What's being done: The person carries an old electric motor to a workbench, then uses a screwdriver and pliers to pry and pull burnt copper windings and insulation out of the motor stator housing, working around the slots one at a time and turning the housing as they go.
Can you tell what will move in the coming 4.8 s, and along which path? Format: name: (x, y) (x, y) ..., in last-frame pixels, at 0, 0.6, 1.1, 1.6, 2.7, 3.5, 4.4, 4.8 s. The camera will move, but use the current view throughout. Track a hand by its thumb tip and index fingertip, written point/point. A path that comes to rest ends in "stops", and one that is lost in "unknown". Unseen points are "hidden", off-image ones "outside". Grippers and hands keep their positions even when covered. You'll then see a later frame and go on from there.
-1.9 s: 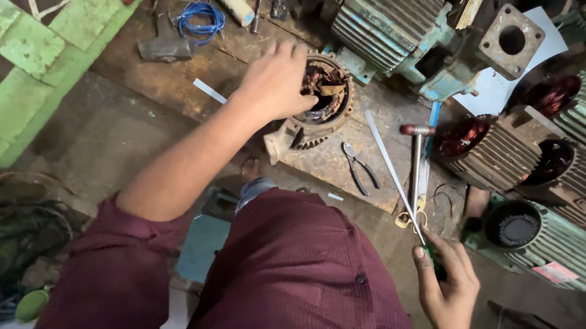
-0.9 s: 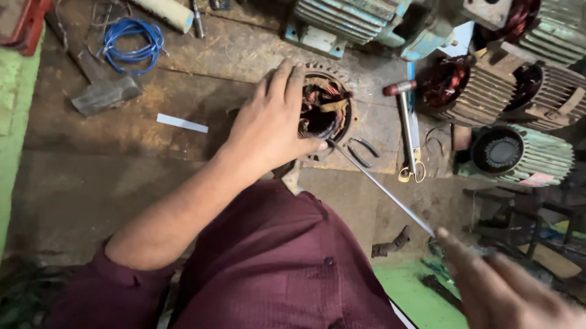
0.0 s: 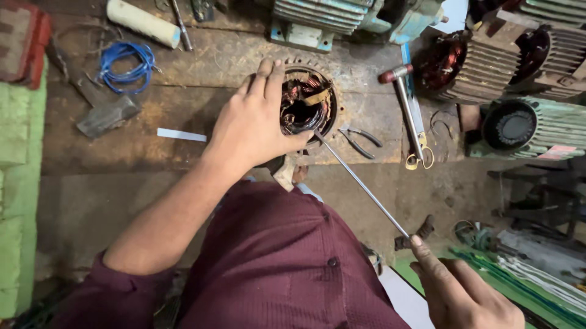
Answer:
long green-handled screwdriver: (385, 210) (368, 196) (375, 176) (382, 90) stops
black-handled pliers: (359, 141) (359, 141) (359, 141) (354, 136) (334, 135) (348, 143) (350, 140) (354, 134)
left hand: (306, 137)/(273, 61) (305, 131)/(272, 59) (316, 130)/(270, 59) (307, 107)/(272, 55) (309, 124)/(295, 109) (315, 127)/(302, 123) (311, 132)/(302, 74) (301, 129)/(271, 75)
right hand: (419, 268)/(417, 240) (397, 255)/(397, 233) (400, 213)/(402, 199) (366, 141)/(372, 127) (349, 133)/(357, 123) (346, 171)/(355, 172) (373, 163)/(375, 130) (347, 137)/(361, 129)

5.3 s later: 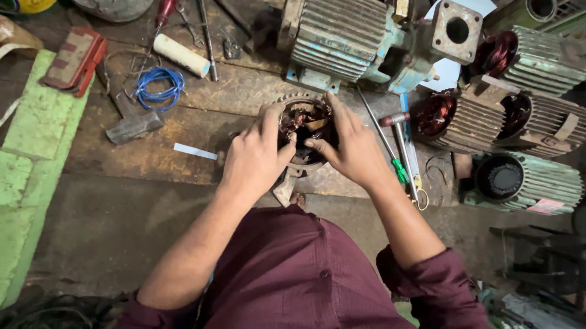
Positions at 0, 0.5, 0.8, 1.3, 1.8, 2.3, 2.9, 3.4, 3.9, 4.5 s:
long green-handled screwdriver: (382, 135) (382, 135) (385, 136) (422, 193) (397, 210) (384, 204) (388, 190) (383, 148) (377, 131) (377, 131)
black-handled pliers: (354, 168) (355, 163) (356, 160) (356, 160) (356, 160) (356, 160) (356, 160) (356, 160) (356, 164) (337, 169)
left hand: (291, 141)/(276, 107) (290, 137)/(277, 115) (300, 147)/(272, 110) (303, 156)/(281, 103) (309, 158)/(309, 98) (306, 152)/(307, 103) (306, 153)/(307, 104) (301, 143)/(302, 110) (298, 139)/(301, 102) (306, 143)/(304, 102)
right hand: (310, 142)/(336, 90) (332, 126)/(334, 103) (387, 152)/(397, 137) (443, 237)/(443, 206) (448, 272)/(425, 232) (433, 251)/(406, 220) (434, 232)/(401, 200) (391, 173)/(390, 159) (356, 156)/(361, 153) (352, 160)/(359, 150)

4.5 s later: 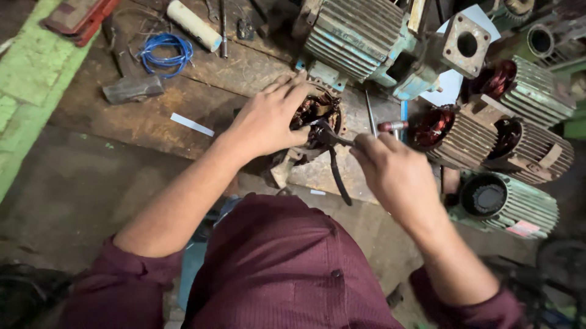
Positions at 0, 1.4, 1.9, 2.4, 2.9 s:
black-handled pliers: (337, 155) (326, 166) (342, 193) (345, 174) (346, 173)
left hand: (306, 131)/(311, 89) (307, 157)/(313, 107) (316, 147)/(316, 103) (324, 148)/(317, 130) (314, 128)/(295, 84)
right hand: (352, 151)/(359, 142) (328, 199)/(311, 197) (333, 197)/(345, 184) (338, 172)/(358, 158) (317, 140)/(345, 87)

